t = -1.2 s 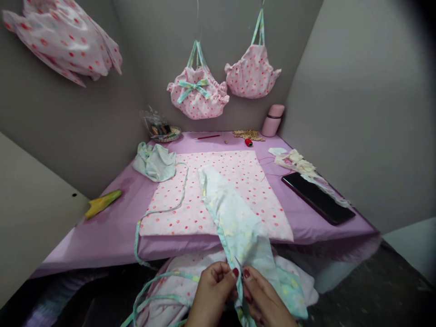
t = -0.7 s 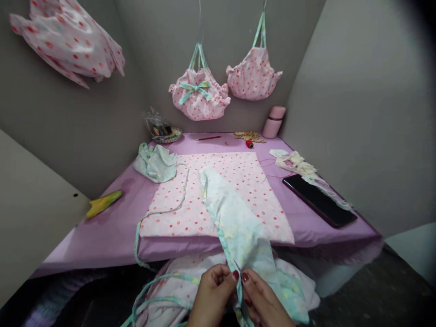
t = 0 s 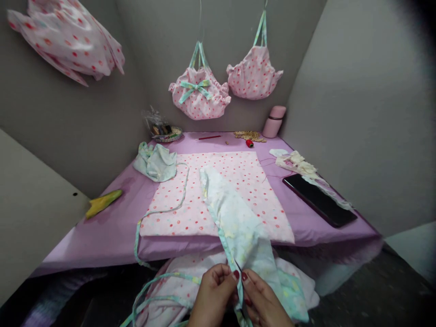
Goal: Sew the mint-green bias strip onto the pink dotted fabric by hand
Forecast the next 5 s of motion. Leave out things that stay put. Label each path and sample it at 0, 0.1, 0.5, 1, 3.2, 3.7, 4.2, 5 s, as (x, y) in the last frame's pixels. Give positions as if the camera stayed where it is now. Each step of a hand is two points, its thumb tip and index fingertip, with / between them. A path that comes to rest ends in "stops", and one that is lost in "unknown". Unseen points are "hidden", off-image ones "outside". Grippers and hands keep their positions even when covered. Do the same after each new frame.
pink-handled thread snips: (245, 285) (244, 285) (243, 280) (241, 274) hidden hidden hidden (246, 291)
left hand: (241, 268)/(234, 280) (241, 269)/(235, 280) (240, 270)/(232, 283) (244, 274)/(237, 286) (223, 248)/(223, 257) (232, 259)/(230, 262) (235, 262)/(233, 269) (233, 264)/(229, 270)
right hand: (240, 270)/(235, 284) (240, 271)/(236, 284) (237, 266)/(237, 281) (234, 259)/(237, 275) unknown

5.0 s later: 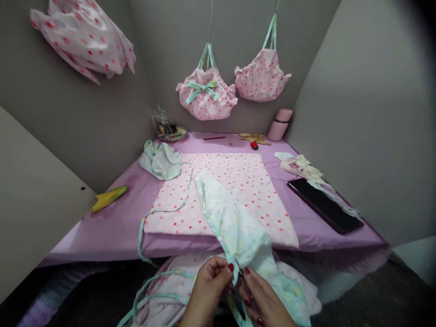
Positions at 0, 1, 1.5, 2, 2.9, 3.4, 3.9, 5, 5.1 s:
pink-handled thread snips: (249, 292) (231, 275) hidden hidden (245, 293) (243, 289) stops
left hand: (236, 265)/(232, 271) (237, 270)/(227, 263) unknown
right hand: (244, 269)/(236, 286) (236, 254)/(223, 266) unknown

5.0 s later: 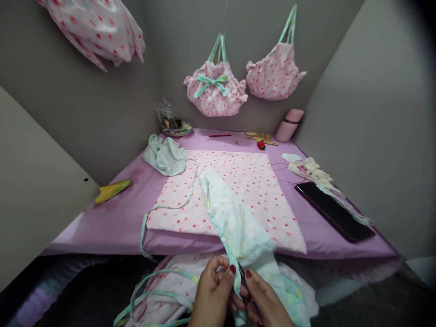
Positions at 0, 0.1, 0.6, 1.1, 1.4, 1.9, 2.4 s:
pink-handled thread snips: (248, 290) (249, 289) (243, 280) (246, 284) (244, 281) stops
right hand: (244, 268)/(239, 289) (245, 269)/(240, 291) (238, 259)/(233, 275) (240, 261)/(236, 280) (238, 260)/(234, 277) (236, 260)/(230, 274) (236, 261)/(230, 276)

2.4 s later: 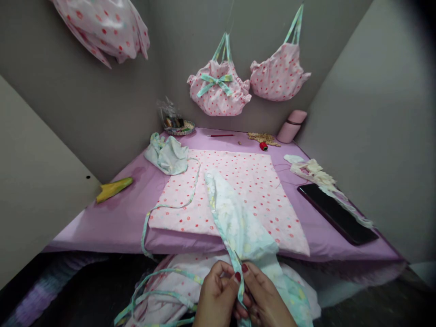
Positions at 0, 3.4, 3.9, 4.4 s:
mint-green patterned fabric piece: (248, 236) (249, 242) (252, 255) (256, 255)
left hand: (242, 268)/(237, 279) (238, 251)/(230, 257) (241, 264)/(235, 275) (247, 275)/(238, 280)

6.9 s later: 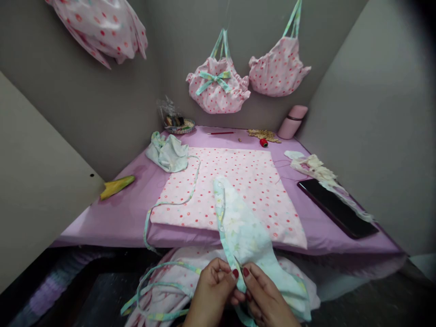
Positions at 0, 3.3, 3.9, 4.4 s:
mint-green patterned fabric piece: (251, 244) (268, 243) (264, 242) (266, 247)
pink-handled thread snips: (245, 282) hidden hidden (272, 290)
left hand: (241, 268)/(231, 274) (236, 187)/(230, 191) (232, 192)/(230, 188) (246, 246)/(240, 258)

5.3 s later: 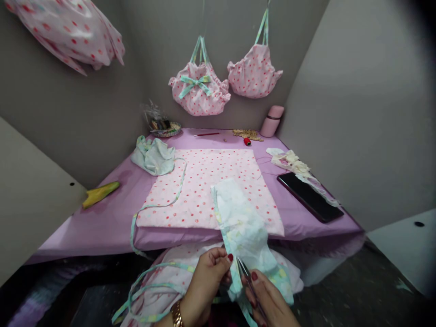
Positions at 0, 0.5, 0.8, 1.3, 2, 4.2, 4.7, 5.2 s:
mint-green patterned fabric piece: (247, 238) (245, 237) (246, 237) (247, 237) (246, 237) (250, 238) (242, 244) (238, 242)
pink-handled thread snips: (249, 280) (244, 279) (242, 274) (241, 270) (240, 269) hidden hidden (249, 280)
left hand: (237, 253)/(233, 261) (236, 254)/(229, 258) (235, 254)/(227, 258) (235, 256)/(228, 261) (234, 255)/(228, 262) (222, 204)/(222, 205) (203, 214)/(203, 219) (197, 201)/(198, 203)
right hand: (250, 272)/(243, 290) (240, 263)/(238, 281) (240, 259)/(232, 268) (238, 258)/(230, 262) (236, 258)/(231, 272) unknown

